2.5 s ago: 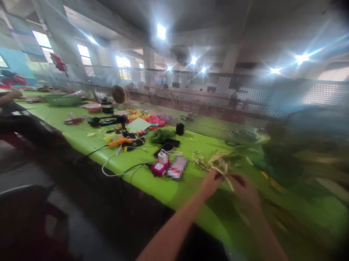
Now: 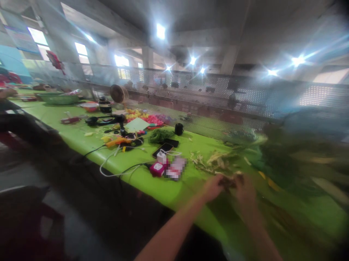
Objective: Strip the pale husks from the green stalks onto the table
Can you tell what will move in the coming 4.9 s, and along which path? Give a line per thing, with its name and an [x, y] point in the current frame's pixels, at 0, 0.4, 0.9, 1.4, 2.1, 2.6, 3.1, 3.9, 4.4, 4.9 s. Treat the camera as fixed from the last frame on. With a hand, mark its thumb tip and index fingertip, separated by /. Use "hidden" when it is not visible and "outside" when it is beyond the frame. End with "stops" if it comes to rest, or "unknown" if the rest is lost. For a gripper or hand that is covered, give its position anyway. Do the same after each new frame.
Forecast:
stalk with pale husks: [228, 181] [230, 179] [227, 180] [229, 179] [230, 180] [229, 181] [228, 176] [224, 164] [223, 164] [221, 166]
left hand: [228, 187]/[231, 184] [228, 179]/[230, 181] [227, 182]/[227, 181] [226, 182]/[230, 182] [234, 190]/[232, 189] [233, 187]/[230, 185] [220, 169]/[225, 172] [226, 165]/[221, 165] [222, 165]/[224, 169] [220, 166]/[219, 165]
right hand: [236, 175]/[234, 177] [237, 175]/[235, 177] [235, 175]/[233, 176] [237, 174]/[237, 176] [236, 174]/[234, 176] [234, 175]/[233, 177] [235, 176]/[234, 176] [227, 166]/[225, 164] [230, 169]/[227, 168] [228, 171]/[225, 171]

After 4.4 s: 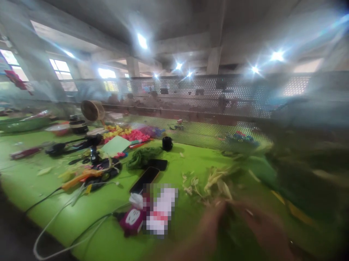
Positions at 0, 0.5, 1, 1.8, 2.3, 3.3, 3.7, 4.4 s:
stalk with pale husks: [227, 199] [225, 203] [221, 201] [221, 205] [222, 203] [220, 201] [221, 202] [221, 207]
left hand: [226, 202]/[229, 206] [224, 203]/[222, 198] [226, 208]/[219, 202] [228, 210]/[221, 204] [226, 208]/[220, 201] [222, 203]/[216, 203] [218, 201]/[216, 199] [222, 200]/[221, 205]
right hand: [239, 208]/[235, 206] [237, 215]/[232, 214] [226, 224]/[219, 213] [227, 222]/[220, 215] [231, 209]/[228, 211] unknown

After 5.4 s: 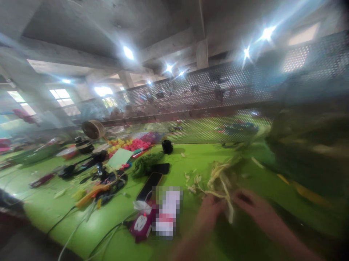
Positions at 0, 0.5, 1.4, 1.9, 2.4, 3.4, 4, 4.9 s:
left hand: [229, 201]/[228, 199] [225, 198]/[223, 195] [233, 208]/[232, 205] [232, 207]/[234, 209] [228, 200]/[228, 204] [225, 193]/[224, 199] [225, 195]/[224, 199] [233, 205]/[234, 210]
right hand: [233, 197]/[233, 203] [230, 202]/[229, 206] [232, 200]/[230, 202] [234, 197]/[231, 199] [231, 198]/[229, 198] [232, 198]/[231, 200] [230, 200]/[228, 207] [227, 215]/[226, 206]

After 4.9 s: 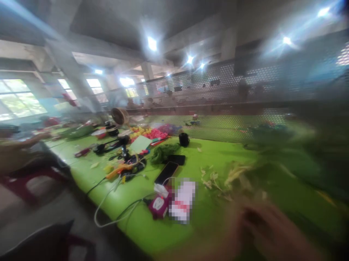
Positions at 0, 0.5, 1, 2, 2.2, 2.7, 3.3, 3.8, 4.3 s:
stalk with pale husks: [243, 204] [246, 198] [247, 201] [244, 199] [244, 199] [252, 201] [249, 200] [251, 200] [253, 200]
left hand: [255, 209]/[256, 214] [246, 196]/[245, 202] [248, 201]/[249, 205] [247, 196]/[244, 202] [249, 200]/[247, 205] [254, 210]/[253, 212] [243, 201]/[244, 207] [253, 215]/[250, 218] [253, 210]/[255, 213]
right hand: [248, 217]/[247, 208] [261, 209]/[256, 206] [261, 212]/[253, 209] [257, 210]/[248, 204] [254, 209]/[248, 208] [258, 203]/[258, 206] [256, 203]/[253, 206] [254, 204]/[257, 207] [258, 201]/[256, 199]

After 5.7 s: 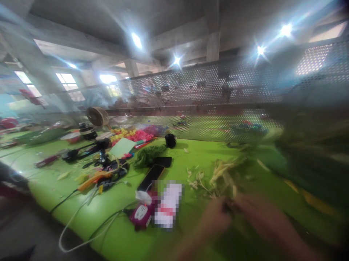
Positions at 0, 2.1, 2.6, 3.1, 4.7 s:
left hand: [233, 216]/[238, 215] [236, 205]/[237, 215] unknown
right hand: [243, 210]/[233, 204] [239, 199]/[238, 200] [242, 194]/[240, 197] [241, 198]/[245, 208] [232, 202]/[232, 203]

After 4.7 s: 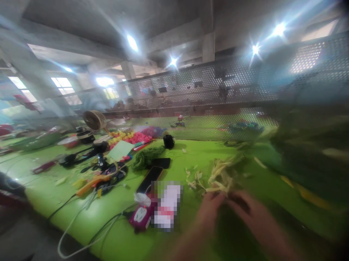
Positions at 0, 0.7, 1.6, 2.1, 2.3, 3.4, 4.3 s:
stalk with pale husks: [226, 194] [227, 194] [229, 197] [233, 200] [234, 202] [238, 200] [233, 200]
right hand: [230, 200]/[230, 201] [233, 207]/[234, 215] [236, 195]/[237, 201] [238, 194]/[240, 200] [238, 193]/[238, 197] [239, 194]/[240, 199] [235, 196]/[239, 205]

